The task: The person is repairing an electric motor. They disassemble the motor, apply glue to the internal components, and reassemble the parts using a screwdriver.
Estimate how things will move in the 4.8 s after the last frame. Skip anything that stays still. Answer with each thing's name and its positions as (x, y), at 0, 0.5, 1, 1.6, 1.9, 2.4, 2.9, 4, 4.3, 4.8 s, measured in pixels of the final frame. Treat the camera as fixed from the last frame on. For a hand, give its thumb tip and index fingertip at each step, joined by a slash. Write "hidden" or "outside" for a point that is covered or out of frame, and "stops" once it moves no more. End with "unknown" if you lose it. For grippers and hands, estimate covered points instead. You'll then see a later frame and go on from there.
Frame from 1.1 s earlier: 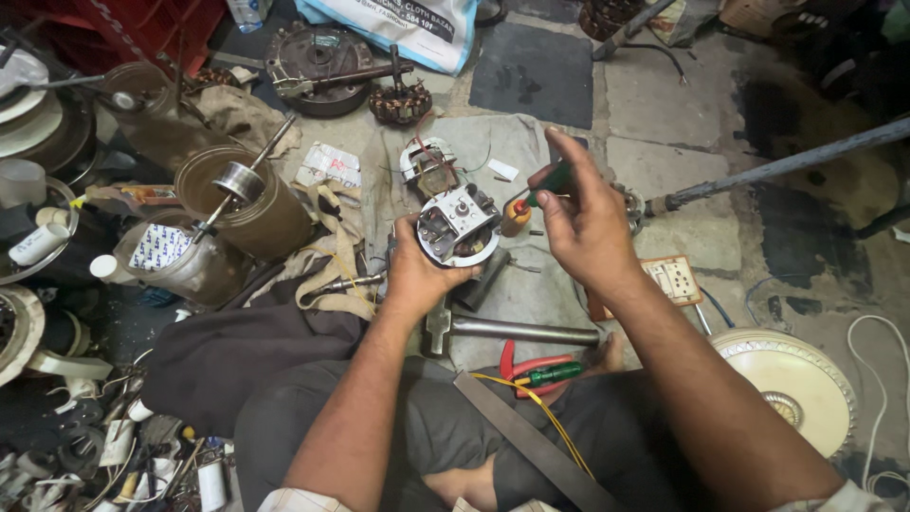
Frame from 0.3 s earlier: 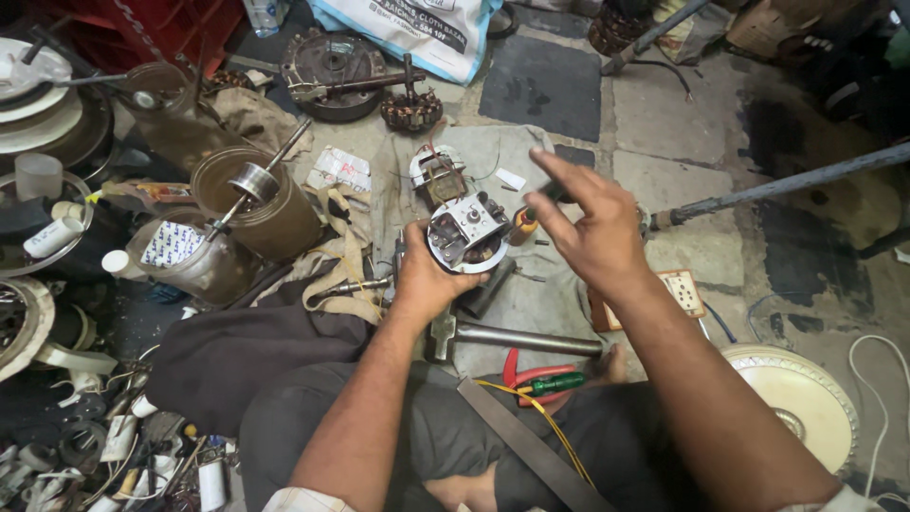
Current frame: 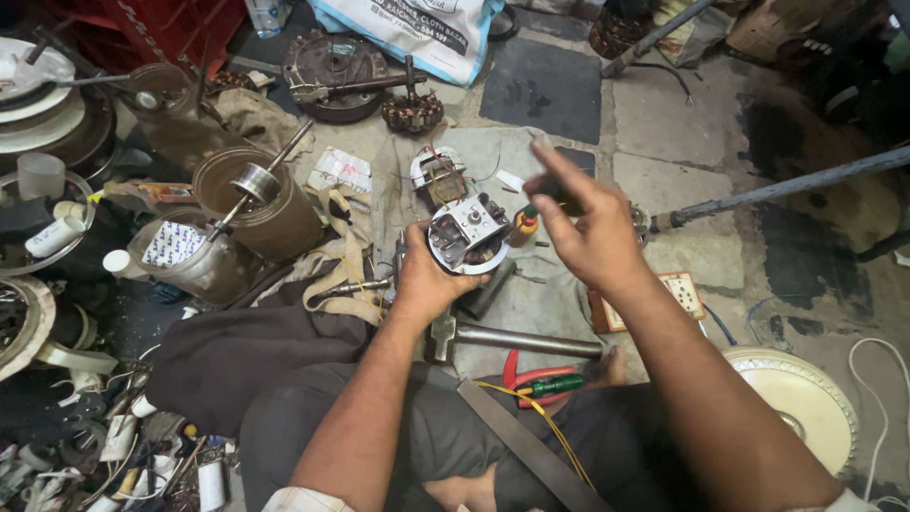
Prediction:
electric motor with white round base and metal bracket: (469, 235) (470, 235) (468, 235) (467, 236) (466, 232) (469, 226) (477, 217) stops
green-handled screwdriver: (540, 199) (541, 195) (538, 197) (543, 204) (535, 210) (584, 217) (533, 295) (526, 307) (526, 304) (511, 304)
left hand: (486, 276)/(434, 225) (487, 278)/(435, 224) (487, 276)/(435, 224) (486, 277)/(432, 225) (484, 277)/(431, 225) (490, 264)/(435, 219) (497, 259)/(439, 208) (501, 266)/(444, 200) stops
right hand: (531, 201)/(535, 146) (530, 202)/(538, 147) (529, 204)/(536, 150) (540, 203)/(547, 149) (537, 208)/(535, 159) (596, 205)/(611, 205) (528, 302)/(526, 282) (520, 315)/(517, 291) (524, 315)/(519, 290) (512, 318)/(507, 293)

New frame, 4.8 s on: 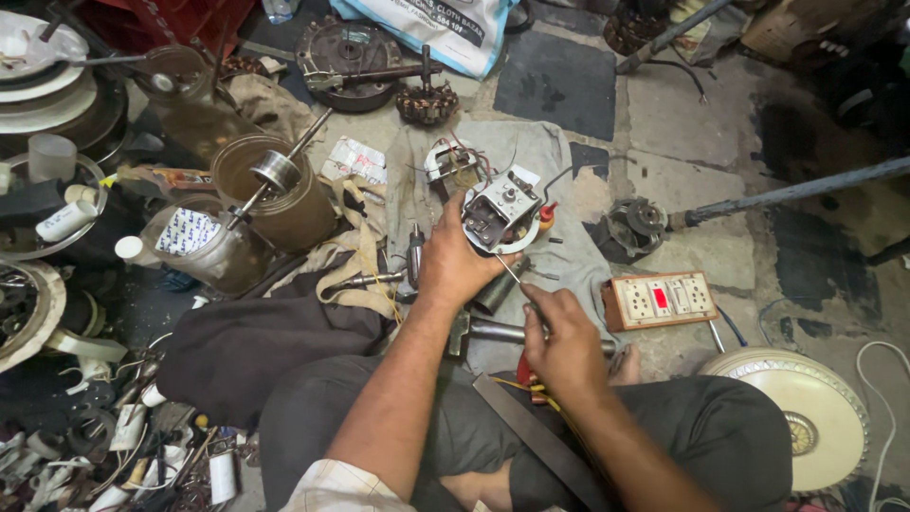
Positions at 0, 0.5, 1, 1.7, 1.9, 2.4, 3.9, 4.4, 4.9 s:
green-handled screwdriver: (529, 299) (549, 273) (533, 257) hidden hidden hidden hidden hidden (601, 299)
left hand: (517, 257)/(462, 190) (515, 259)/(459, 187) (514, 262)/(460, 187) (516, 262)/(461, 183) (514, 262)/(460, 184) (510, 268)/(462, 187) (515, 268)/(461, 187) (514, 263)/(464, 189) (483, 248)/(508, 232)
right hand: (529, 313)/(525, 288) (557, 283)/(548, 266) (555, 269)/(539, 258) (544, 232)/(544, 231) (535, 232)/(540, 229) (539, 230)/(531, 229) (542, 238)/(547, 237) (528, 226)/(529, 223) (618, 311)/(610, 288)

